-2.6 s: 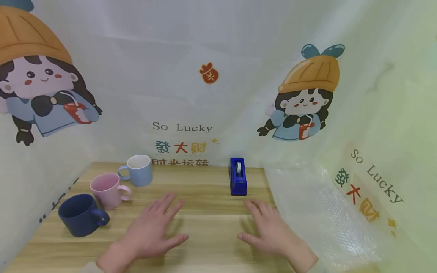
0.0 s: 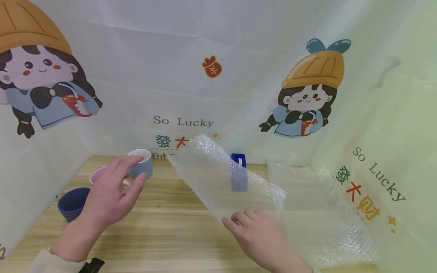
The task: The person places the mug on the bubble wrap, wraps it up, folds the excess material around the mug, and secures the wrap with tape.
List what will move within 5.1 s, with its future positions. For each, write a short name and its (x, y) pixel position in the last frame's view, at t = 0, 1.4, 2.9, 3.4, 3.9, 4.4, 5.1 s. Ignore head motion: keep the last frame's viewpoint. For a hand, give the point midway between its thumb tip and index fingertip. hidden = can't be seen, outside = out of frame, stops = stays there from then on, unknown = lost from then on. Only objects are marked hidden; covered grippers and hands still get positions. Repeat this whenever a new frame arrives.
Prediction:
dark blue mug: (74, 205) (74, 205) hidden (75, 212) (106, 182) (186, 197) (205, 212)
bubble wrap sheet: (229, 190) (199, 230) (199, 227) (199, 228) stops
left hand: (146, 167) (162, 230) unknown
right hand: (222, 217) (231, 224) stops

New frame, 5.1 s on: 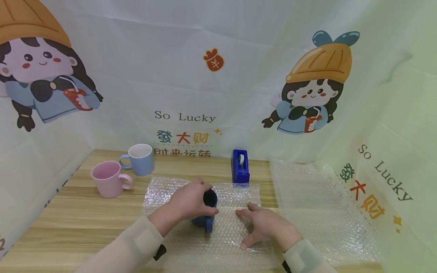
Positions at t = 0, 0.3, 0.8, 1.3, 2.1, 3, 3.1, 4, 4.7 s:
bubble wrap sheet: (201, 227) (202, 227) (202, 227) (201, 227) (202, 226) (201, 227) (201, 227) (199, 229) (191, 228)
left hand: (210, 195) (211, 196) (212, 195) (205, 199) (205, 199) (205, 199) (205, 199) (205, 198) (159, 177)

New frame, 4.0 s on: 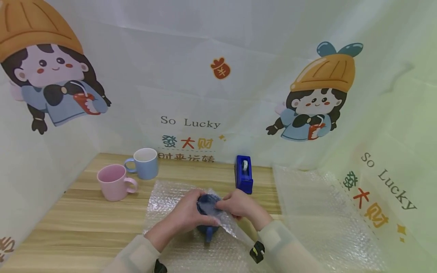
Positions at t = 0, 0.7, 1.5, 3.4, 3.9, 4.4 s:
left hand: (209, 202) (163, 181) (174, 180) (205, 202) (206, 205) (206, 207)
right hand: (217, 204) (216, 203) (216, 203) (215, 204) (212, 202) (240, 211)

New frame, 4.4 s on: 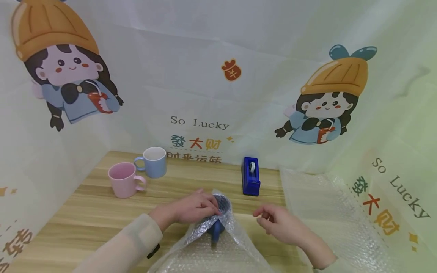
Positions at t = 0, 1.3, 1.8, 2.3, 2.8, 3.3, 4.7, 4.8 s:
bubble wrap sheet: (213, 240) (213, 242) (211, 240) (204, 233) stops
left hand: (213, 207) (216, 215) (216, 215) (216, 214) (215, 204) (208, 194) (207, 206) (206, 206)
right hand: (247, 212) (247, 255) (249, 233) (227, 202) (217, 196) (216, 200) (215, 209) (215, 210)

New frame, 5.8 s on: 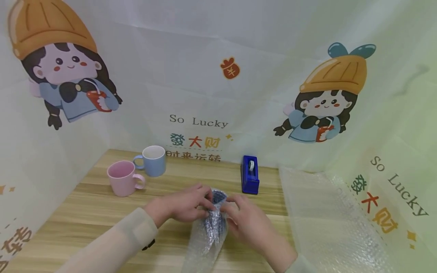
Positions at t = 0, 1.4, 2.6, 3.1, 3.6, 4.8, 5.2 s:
bubble wrap sheet: (210, 229) (216, 216) (216, 215) stops
left hand: (208, 206) (205, 209) (207, 206) (207, 200) (206, 190) (206, 204) (210, 198)
right hand: (216, 210) (215, 203) (215, 194) (210, 207) stops

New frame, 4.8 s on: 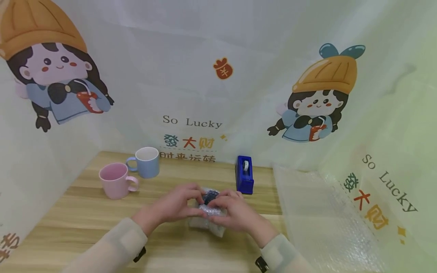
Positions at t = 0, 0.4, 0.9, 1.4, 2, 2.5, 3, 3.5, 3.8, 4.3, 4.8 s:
right hand: (204, 207) (205, 208) (205, 206) (242, 179) (252, 167) (245, 172) (243, 172) (241, 171) (245, 169) (242, 172) (243, 174)

